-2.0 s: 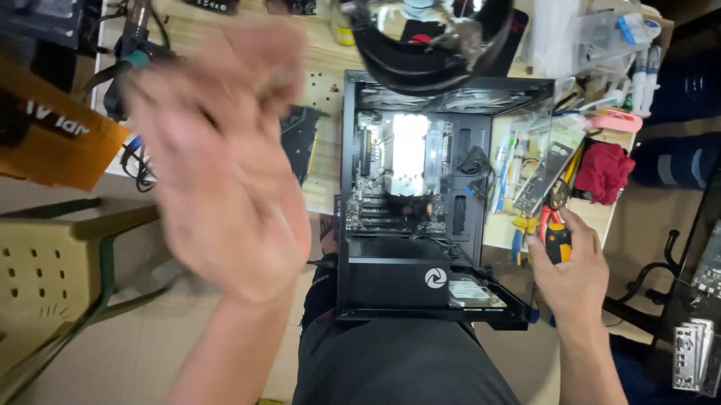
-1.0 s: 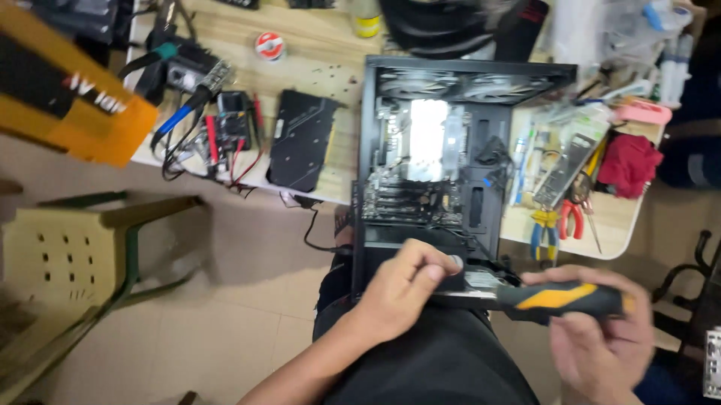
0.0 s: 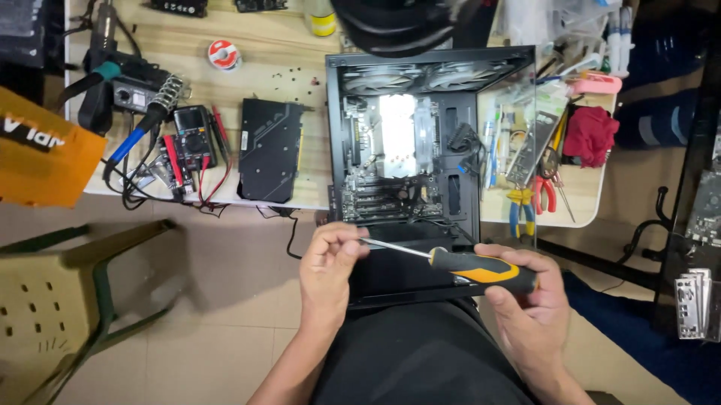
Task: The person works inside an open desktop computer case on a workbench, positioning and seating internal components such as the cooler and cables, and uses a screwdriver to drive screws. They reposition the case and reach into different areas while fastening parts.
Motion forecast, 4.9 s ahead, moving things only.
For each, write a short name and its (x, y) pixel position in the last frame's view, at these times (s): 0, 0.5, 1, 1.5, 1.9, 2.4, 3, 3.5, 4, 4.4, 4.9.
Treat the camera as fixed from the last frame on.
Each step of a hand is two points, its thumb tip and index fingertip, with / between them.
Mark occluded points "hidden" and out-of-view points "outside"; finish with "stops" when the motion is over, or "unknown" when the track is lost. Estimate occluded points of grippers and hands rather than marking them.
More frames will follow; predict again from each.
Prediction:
black and orange screwdriver: (456, 263) (337, 254) (334, 214) (338, 207) (342, 207) (342, 207) (344, 207) (344, 204) (310, 244) (275, 168) (302, 56)
left hand: (354, 243)/(355, 239) (335, 215)/(345, 223) (352, 228)/(352, 230) (354, 230)/(354, 233) (358, 232)/(355, 235) (357, 233)/(355, 235) (359, 231)/(355, 234) (357, 228)/(355, 233) (325, 226)/(330, 231) (289, 153)/(289, 154) (308, 79)/(306, 77)
right hand: (490, 290)/(507, 260) (398, 253)/(383, 232) (375, 151)/(381, 130) (378, 150)/(386, 136) (373, 175)/(379, 151) (373, 179)/(376, 151) (376, 172)/(377, 144) (377, 178)/(376, 151) (363, 189)/(365, 172) (391, 259)/(384, 248) (456, 292)/(449, 283)

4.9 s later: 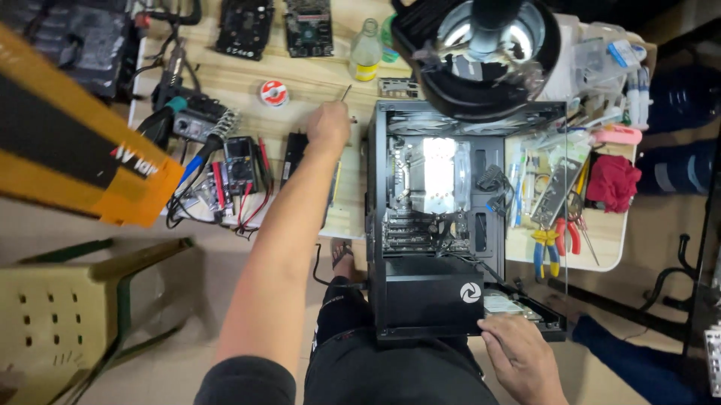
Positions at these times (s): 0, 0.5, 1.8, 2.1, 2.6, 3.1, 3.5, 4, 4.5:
black and orange screwdriver: (341, 100) (338, 96) (296, 95) (285, 124) stops
motherboard with silver tower cooler: (435, 186) (435, 186) (433, 188) (434, 190) (440, 192) (451, 195) (449, 193) stops
left hand: (345, 121)/(343, 118) (330, 121)/(331, 119) (291, 110)/(292, 100) (366, 176)/(369, 165) (415, 199)/(415, 181) (410, 162)/(408, 146) (411, 150)/(412, 147) (415, 149)/(410, 142) (415, 145)/(416, 141)
right hand: (486, 334)/(479, 324) (486, 338)/(481, 329) (442, 223)/(443, 147) (443, 224)/(438, 146) (443, 223)/(432, 149) (461, 228)/(451, 151) (462, 223)/(449, 153) stops

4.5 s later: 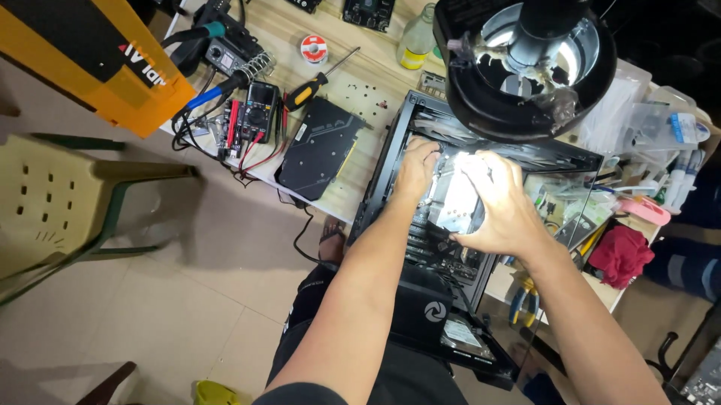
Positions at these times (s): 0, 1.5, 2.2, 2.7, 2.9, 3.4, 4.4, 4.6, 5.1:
motherboard with silver tower cooler: (451, 205) (456, 207) (460, 208) (454, 202) (451, 201) (431, 201) (414, 201) (431, 199) (455, 214)
left hand: (438, 152)/(441, 148) (436, 160)/(434, 146) (442, 157)/(442, 151) (438, 158)/(434, 149) (431, 152)/(429, 149) (411, 149)/(413, 152) (393, 160)/(403, 150) (410, 153)/(412, 145) (372, 271)/(391, 256)
right hand: (457, 238)/(466, 167) (455, 239)/(465, 167) (456, 238)/(467, 170) (450, 239)/(462, 169) (456, 241)/(464, 173) (456, 247)/(473, 186) (456, 252)/(470, 191) (458, 248)/(476, 181) (461, 253)/(472, 173)

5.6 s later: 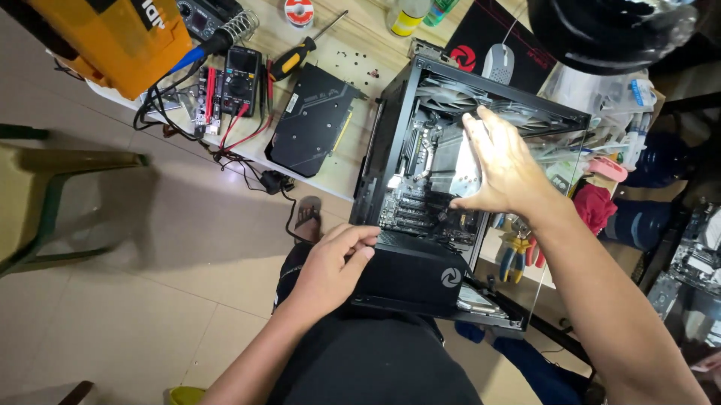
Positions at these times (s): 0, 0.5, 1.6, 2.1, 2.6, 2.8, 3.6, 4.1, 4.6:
open black computer case: (448, 198) (448, 198) (448, 198) (447, 203) (435, 196) (434, 195) (440, 196) (435, 194) (429, 191)
motherboard with silver tower cooler: (453, 175) (453, 174) (446, 176) (444, 170) (437, 168) (437, 168) (441, 166) (428, 164) (426, 161)
left hand: (370, 249)/(380, 231) (371, 249)/(380, 231) (376, 247)/(382, 231) (370, 236)/(375, 222) (386, 176)/(369, 153) (396, 181)/(369, 153) (394, 160)/(371, 142) (401, 153)/(381, 134) (395, 152)/(376, 136)
right hand: (454, 209)/(466, 118) (458, 200)/(466, 111) (446, 205)/(461, 124) (438, 202)/(459, 121) (430, 202)/(451, 116) (431, 202)/(451, 114) (508, 176)/(503, 170) (461, 194)/(462, 183) (459, 200)/(460, 181)

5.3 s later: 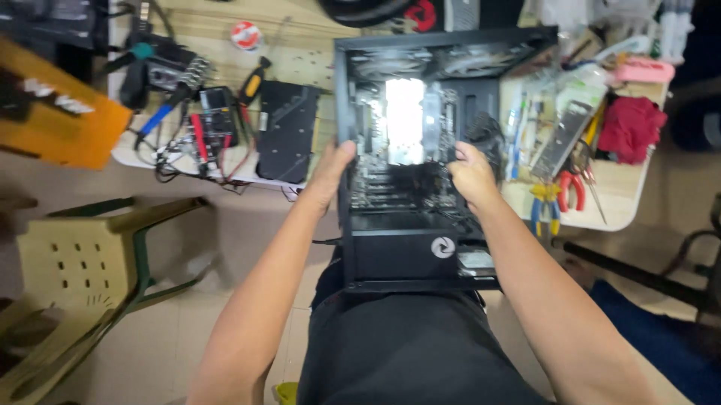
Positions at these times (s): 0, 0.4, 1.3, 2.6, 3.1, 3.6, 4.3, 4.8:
thin black cable bundle: (455, 198) (455, 188) (457, 192) (447, 197) (455, 217) (459, 216) (465, 213) (465, 213)
left hand: (358, 135)/(346, 129) (353, 151)/(338, 135) (351, 148)/(340, 130) (349, 147)/(343, 131) (345, 146)/(340, 132) (350, 137)/(338, 130) (254, 91)/(250, 70) (255, 91)/(237, 64)
right hand: (451, 169)/(457, 145) (449, 189)/(450, 178) (453, 194)/(449, 191) (447, 201)/(440, 201) (458, 225)/(452, 222) (450, 207)/(448, 186) (456, 292)/(449, 274) (413, 293)/(405, 277)

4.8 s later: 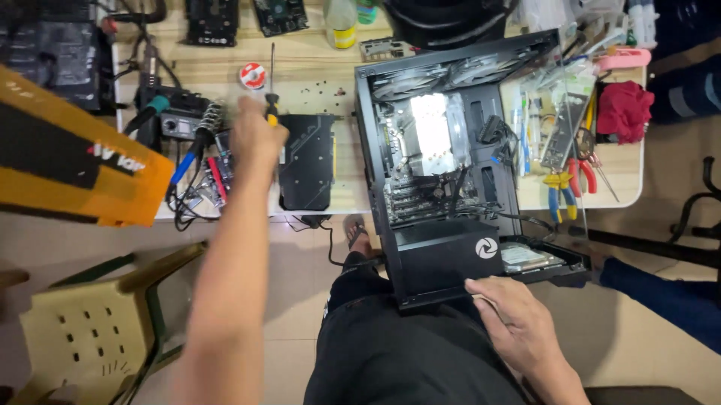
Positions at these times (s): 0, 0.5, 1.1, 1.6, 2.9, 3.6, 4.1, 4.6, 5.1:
black and orange screwdriver: (272, 104) (363, 228) (428, 283) (447, 290) (538, 220) (591, 138) (572, 102) (561, 118) (545, 95)
left hand: (276, 130)/(256, 107) (385, 264)/(374, 249) (333, 99)/(333, 101) (332, 105)/(336, 104) (434, 192)/(432, 188) (479, 146)/(457, 110) (479, 174)/(462, 100) (498, 231)/(491, 224) (501, 177)/(490, 160)
right hand: (478, 301)/(467, 286) (377, 273)/(374, 221) (432, 320)/(436, 277) (446, 326)/(456, 286) (554, 246)/(550, 217) (622, 161)/(622, 135) (589, 119)/(604, 98) (577, 126)/(593, 111) (554, 107)/(566, 88)

